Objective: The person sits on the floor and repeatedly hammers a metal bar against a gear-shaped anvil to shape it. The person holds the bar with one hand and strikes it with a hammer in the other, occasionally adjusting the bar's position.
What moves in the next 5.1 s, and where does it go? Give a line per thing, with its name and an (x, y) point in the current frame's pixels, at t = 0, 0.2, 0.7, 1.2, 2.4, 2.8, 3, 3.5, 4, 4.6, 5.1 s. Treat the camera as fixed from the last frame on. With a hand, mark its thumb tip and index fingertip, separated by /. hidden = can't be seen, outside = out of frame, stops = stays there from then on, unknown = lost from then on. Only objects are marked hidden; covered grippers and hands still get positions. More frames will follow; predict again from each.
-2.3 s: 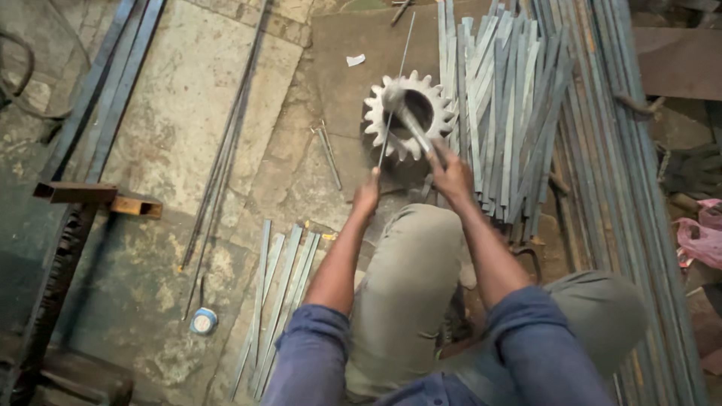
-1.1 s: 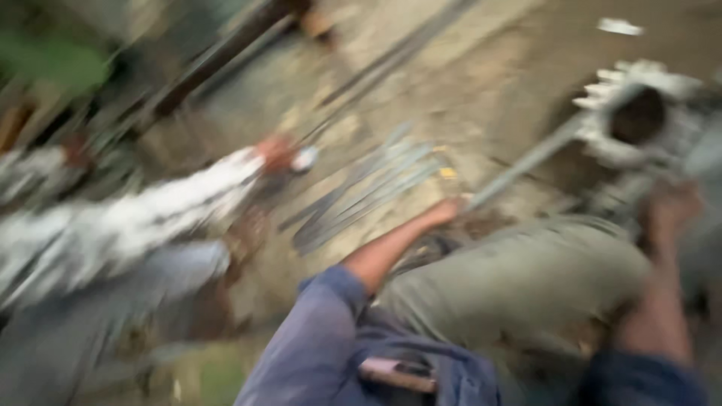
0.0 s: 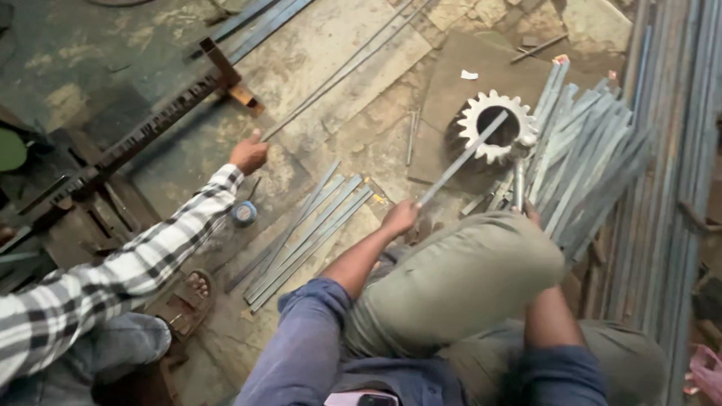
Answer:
hammer with metal handle: (520, 171) (519, 183) (519, 194) (512, 196) (517, 186) (510, 190) (504, 199) (500, 208) (504, 203) (485, 163) (499, 179)
flat steel bar: (460, 161) (457, 168) (485, 146) (485, 140) (462, 165) (460, 151) (474, 137) (532, 96) (509, 106) (475, 132) (447, 164)
left hand: (420, 204)/(415, 208) (415, 211)/(413, 218) (440, 194)/(436, 188) (426, 194)/(420, 197) (415, 212)/(416, 221) (404, 207)/(399, 219) (421, 194)/(414, 207) (520, 126)/(529, 137) (495, 134)/(498, 147) (424, 185)/(418, 189) (398, 218)/(394, 220)
right hand: (512, 205)/(516, 197) (511, 210)/(515, 199) (509, 230)/(521, 217) (498, 225)/(511, 221) (498, 227)/(510, 218) (493, 228)/(507, 218) (492, 231)/(507, 220) (489, 242)/(502, 230) (489, 242)/(497, 235) (488, 202)/(488, 204) (482, 203)/(480, 207)

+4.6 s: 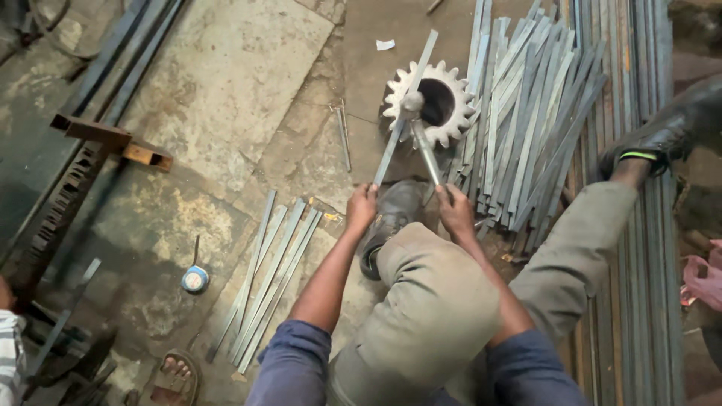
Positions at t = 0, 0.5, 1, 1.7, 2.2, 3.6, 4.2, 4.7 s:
hammer with metal handle: (424, 144) (445, 152) hidden hidden hidden hidden hidden hidden
flat steel bar: (405, 111) (388, 155) (386, 144) (504, 72) (499, 127) stops
flat steel bar: hidden hidden hidden hidden hidden (258, 258) (276, 266) (289, 272)
left hand: (375, 185)/(371, 188) (362, 226)/(360, 228) (359, 212)/(359, 212) (429, 160)/(420, 167) (456, 183)/(441, 157) (253, 285)/(243, 283) (279, 292)/(261, 284) (289, 302)/(269, 295)
right hand: (440, 184)/(443, 184) (437, 183)/(438, 186) (425, 235)/(421, 238) (449, 277)/(440, 276) (443, 292)/(436, 288) (447, 303)/(437, 299) (481, 272)/(469, 263) (475, 239)/(470, 238)

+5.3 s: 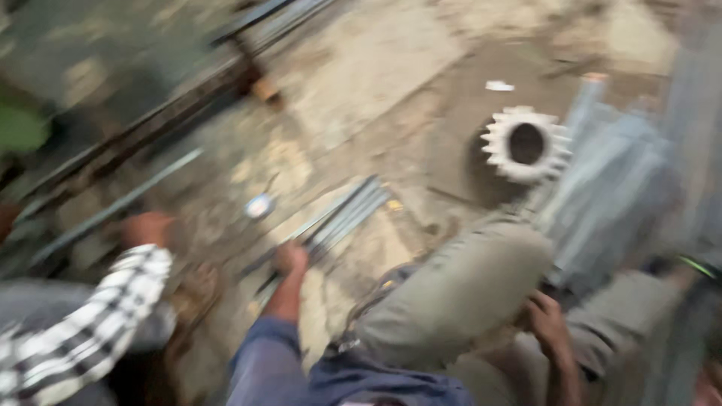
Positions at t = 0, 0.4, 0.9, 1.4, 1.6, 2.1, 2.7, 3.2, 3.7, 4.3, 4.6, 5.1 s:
hammer with metal handle: hidden hidden hidden hidden hidden hidden hidden hidden hidden (470, 352) (443, 365) (546, 250)
flat steel bar: (319, 228) (311, 212) (306, 215) (327, 201) (339, 195) (382, 182) (491, 156) (570, 127) (593, 120) (589, 116) (547, 132) (534, 135)
left hand: (298, 242)/(296, 241) (292, 233)/(287, 226) (292, 235)/(286, 231) (308, 231)/(303, 236) (321, 227)/(316, 231) (358, 219)/(353, 222) (447, 211)/(443, 216) (549, 157)/(560, 167) (574, 133)/(594, 143) (579, 138)/(582, 158) (503, 175)/(502, 187) (479, 171)/(468, 184)
right hand: (526, 300)/(517, 300) (501, 298)/(493, 305) (489, 296)/(483, 304) (491, 296)/(482, 299) (493, 295)/(483, 297) (498, 297)/(491, 302) (486, 332)/(479, 331) (487, 334)/(486, 320) (475, 346)/(478, 332) (463, 351)/(475, 336) (457, 328)/(445, 323) (529, 299)/(527, 293)

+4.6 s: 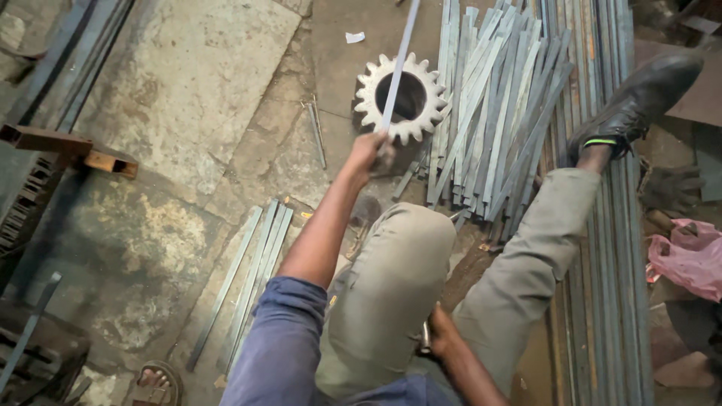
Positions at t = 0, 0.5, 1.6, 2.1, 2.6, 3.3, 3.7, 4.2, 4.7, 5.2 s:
hammer with metal handle: (426, 335) (463, 177) (424, 144) (420, 161) (433, 127) (449, 49) (438, 105) (436, 151) (518, 50) (439, 117)
flat steel bar: (400, 62) (396, 65) (389, 84) (409, 51) (387, 81) (363, 135) (361, 140) (363, 91) (386, 128) (385, 126)
left hand: (385, 129)/(392, 140) (366, 132)/(365, 149) (379, 142)/(390, 147) (408, 78)/(422, 90) (359, 157)/(361, 169) (337, 216)/(340, 226) (336, 214)/(340, 224) (359, 133)/(384, 140) (354, 197)/(351, 208) (359, 199)/(354, 201)
right hand: (423, 294)/(412, 292) (469, 236)/(467, 226) (435, 189)/(441, 185) (425, 194)/(424, 208) (446, 181)/(437, 202) (453, 109)/(439, 129) (445, 140)/(442, 164) (449, 189)/(441, 213) (505, 136)/(481, 153) (443, 159)/(445, 179)

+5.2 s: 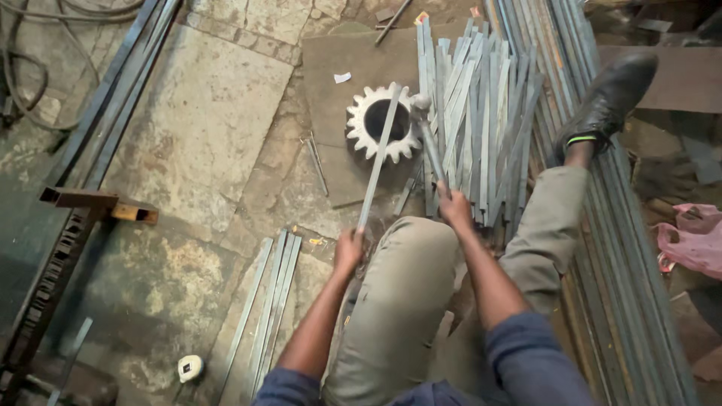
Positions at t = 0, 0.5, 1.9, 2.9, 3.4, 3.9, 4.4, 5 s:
hammer with metal handle: (430, 144) (435, 177) (449, 124) (433, 173) (437, 178) (433, 171) (448, 126) (445, 110)
flat steel bar: (380, 158) (399, 91) (394, 161) (402, 95) (408, 73) (392, 106) (383, 140) (379, 173)
left hand: (363, 227)/(359, 230) (405, 118)/(425, 122) (365, 235)/(366, 236) (402, 128)/(422, 131) (409, 97)/(429, 99) (398, 148)/(404, 157) (358, 217)/(351, 219) (345, 257)/(341, 247)
right hand: (438, 182)/(444, 201) (445, 212)/(445, 231) (461, 171)/(456, 193) (447, 205)/(445, 225) (449, 206)/(446, 228) (448, 209)/(446, 229) (461, 181)/(455, 196) (455, 167)/(451, 185)

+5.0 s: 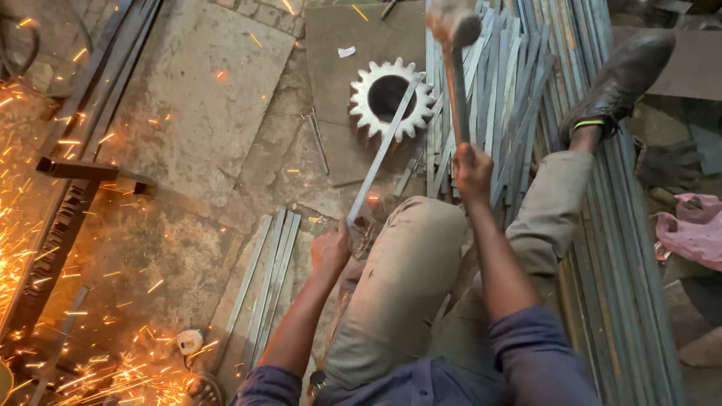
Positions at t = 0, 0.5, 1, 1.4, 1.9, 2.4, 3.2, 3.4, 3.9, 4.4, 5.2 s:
hammer with metal handle: (457, 85) (475, 95) (448, 146) (463, 145) (485, 144) (458, 71) (451, 102) (473, 121) (489, 174) (407, 164) (496, 215)
flat steel bar: (384, 150) (385, 176) (393, 171) outside (393, 114) (390, 131) (379, 132) (364, 88) (318, 141) (347, 159) (349, 138)
left hand: (345, 236)/(341, 225) (347, 259)/(343, 252) (361, 241)/(357, 239) (405, 130)/(405, 126) (365, 173)/(362, 182) (360, 190)/(359, 213) (355, 189)/(355, 206) (350, 184)/(348, 196) (328, 152)/(332, 153) (364, 148)/(359, 159) (357, 175)/(355, 174)
right hand: (464, 148)/(459, 166) (479, 154)/(467, 173) (460, 184)/(454, 207) (445, 221)/(428, 241) (481, 200)/(469, 217) (463, 116)/(460, 140) (455, 139)/(449, 163) (479, 168)/(469, 189) (488, 185)/(480, 194) (459, 172)/(465, 173) (495, 215)/(486, 229)

